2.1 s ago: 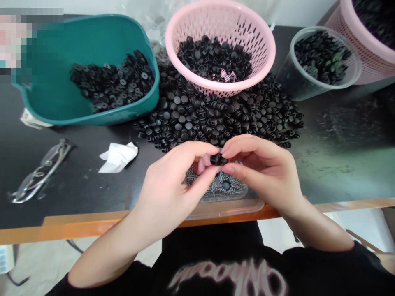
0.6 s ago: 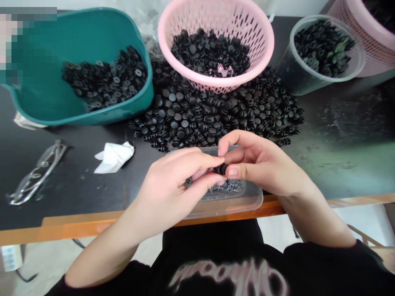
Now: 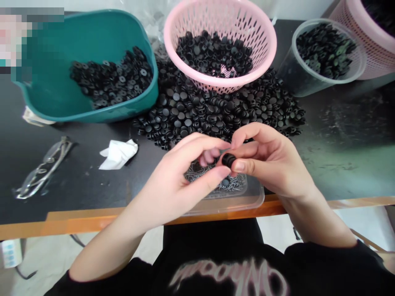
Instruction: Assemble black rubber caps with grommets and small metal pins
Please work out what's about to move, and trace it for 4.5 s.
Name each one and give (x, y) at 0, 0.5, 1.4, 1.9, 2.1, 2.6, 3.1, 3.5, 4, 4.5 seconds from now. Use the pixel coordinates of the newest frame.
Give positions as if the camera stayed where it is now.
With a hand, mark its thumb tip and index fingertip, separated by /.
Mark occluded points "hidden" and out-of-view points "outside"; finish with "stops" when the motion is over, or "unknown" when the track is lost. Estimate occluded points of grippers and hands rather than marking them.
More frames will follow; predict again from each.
black cap and grommet assembly: (228, 160) (219, 168) (228, 157) (232, 153) hidden hidden hidden hidden hidden hidden
left hand: (228, 170)/(233, 151) (240, 177)/(241, 159) (205, 175)/(205, 180) (196, 181)/(203, 186) (196, 181)/(202, 187) (195, 181)/(200, 188) (196, 167)/(199, 171) (197, 168)/(199, 173) (205, 172)/(216, 170) (191, 162)/(194, 166)
right hand: (228, 165)/(238, 150) (218, 174)/(237, 169) (229, 171)/(227, 178) (234, 157)/(225, 155) (228, 169)/(223, 174) (225, 173)/(221, 176) (226, 169)/(219, 170) (222, 172)/(221, 174) (219, 173)/(213, 172) (217, 164)/(206, 161)

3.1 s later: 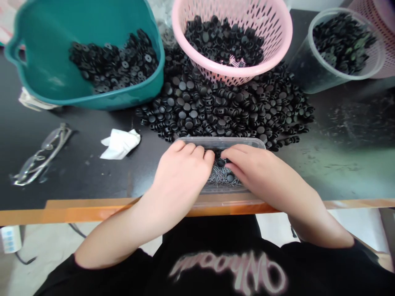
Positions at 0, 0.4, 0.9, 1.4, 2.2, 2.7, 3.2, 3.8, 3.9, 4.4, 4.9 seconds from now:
left hand: (200, 161)/(202, 165) (201, 162)/(203, 166) (210, 166)/(222, 163) (195, 154)/(198, 159) (202, 173)/(205, 176) (204, 166)/(207, 168) (207, 164)/(216, 165) (207, 157)/(218, 150) (207, 157)/(218, 150) (211, 163)/(216, 161) (215, 165)/(217, 164)
right hand: (230, 164)/(222, 164) (226, 167)/(224, 169) (224, 167)/(219, 165) (222, 158)/(210, 154) (227, 174)/(220, 179) (224, 181)/(224, 187) (224, 175)/(217, 181) (224, 163)/(213, 167) (225, 164)/(212, 168) (225, 159)/(220, 161) (226, 158)/(226, 160)

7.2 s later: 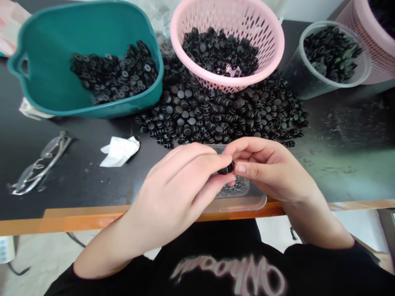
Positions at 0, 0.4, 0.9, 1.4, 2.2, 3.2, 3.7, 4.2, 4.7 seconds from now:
black grommet with centre hole: (223, 170) (222, 167) (224, 170) (218, 165) (218, 164) (227, 173) (226, 169) (222, 166) hidden
round black cap: (230, 167) (228, 169) (232, 170) (228, 167) (222, 163) (230, 171) (232, 170) (225, 165) hidden
left hand: (225, 174)/(227, 163) (226, 173)/(236, 152) (225, 173)/(233, 166) (218, 167)/(216, 165) (213, 166)/(218, 168) (222, 173)/(232, 167) (229, 177)/(234, 157) (239, 173)/(244, 150) (222, 191)/(223, 182)
right hand: (231, 169)/(225, 156) (231, 174)/(226, 146) (237, 174)/(241, 168) (218, 168)/(225, 167) (219, 170)/(230, 167) (224, 176)/(211, 182) (228, 172)/(216, 177) (222, 172)/(215, 169) (253, 121)/(248, 116)

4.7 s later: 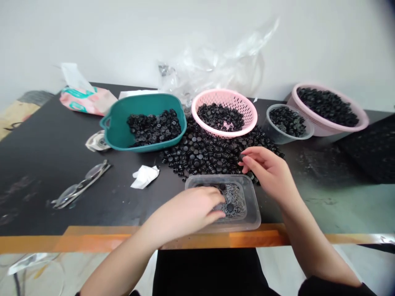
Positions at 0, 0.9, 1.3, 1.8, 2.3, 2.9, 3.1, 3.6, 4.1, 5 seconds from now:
round black cap: hidden hidden hidden (219, 195) (223, 193) (228, 171) (229, 170) (229, 167) (220, 182) (224, 180)
black grommet with centre hole: hidden hidden hidden (212, 195) (215, 192) hidden hidden hidden hidden (203, 173)
left hand: (224, 211)/(224, 204) (208, 193)/(213, 195) (205, 194)/(206, 199) (210, 198)/(211, 197) (214, 195)/(217, 192) (202, 205)/(205, 213) (204, 204)/(207, 210) (207, 192)/(204, 201) (214, 187)/(213, 194) (213, 183)/(215, 176)
right hand: (242, 158)/(239, 155) (228, 193)/(225, 198) (218, 199)/(216, 201) (221, 201)/(218, 193) (223, 200)/(221, 194) (227, 175)/(226, 170) (225, 174)/(228, 170) (227, 168)/(228, 165) (221, 186)/(218, 177) (225, 181)/(224, 177)

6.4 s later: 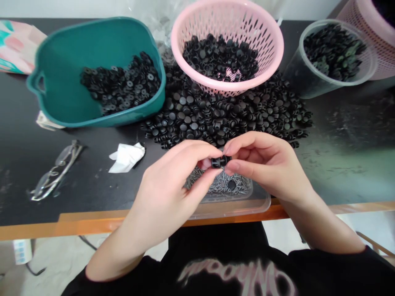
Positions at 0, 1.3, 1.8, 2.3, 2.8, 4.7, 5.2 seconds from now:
round black cap: (226, 161) (238, 174) (239, 172) (241, 173) (241, 174) hidden hidden
black grommet with centre hole: (217, 163) (230, 173) (231, 173) (231, 174) (230, 174) hidden hidden
left hand: (212, 166)/(219, 157) (225, 177)/(230, 182) (232, 183)/(236, 179) (229, 179)/(238, 173) (226, 177)/(242, 174) (197, 174)/(205, 166) (195, 175)/(204, 171)
right hand: (224, 172)/(230, 157) (236, 182)/(242, 166) (238, 174)/(244, 169) (239, 177)/(243, 169) (235, 179)/(226, 172) unknown

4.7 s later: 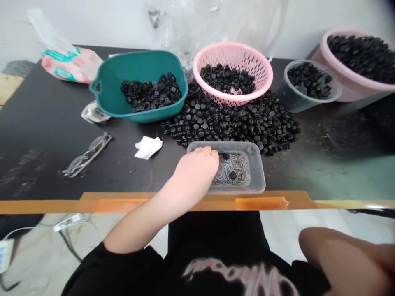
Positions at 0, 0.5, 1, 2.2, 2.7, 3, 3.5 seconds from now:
left hand: (206, 162)/(212, 159) (204, 163)/(211, 162) (204, 150)/(213, 155) (179, 176)/(181, 173) (207, 101)/(206, 99) (207, 128)/(214, 131) (216, 161)/(221, 161)

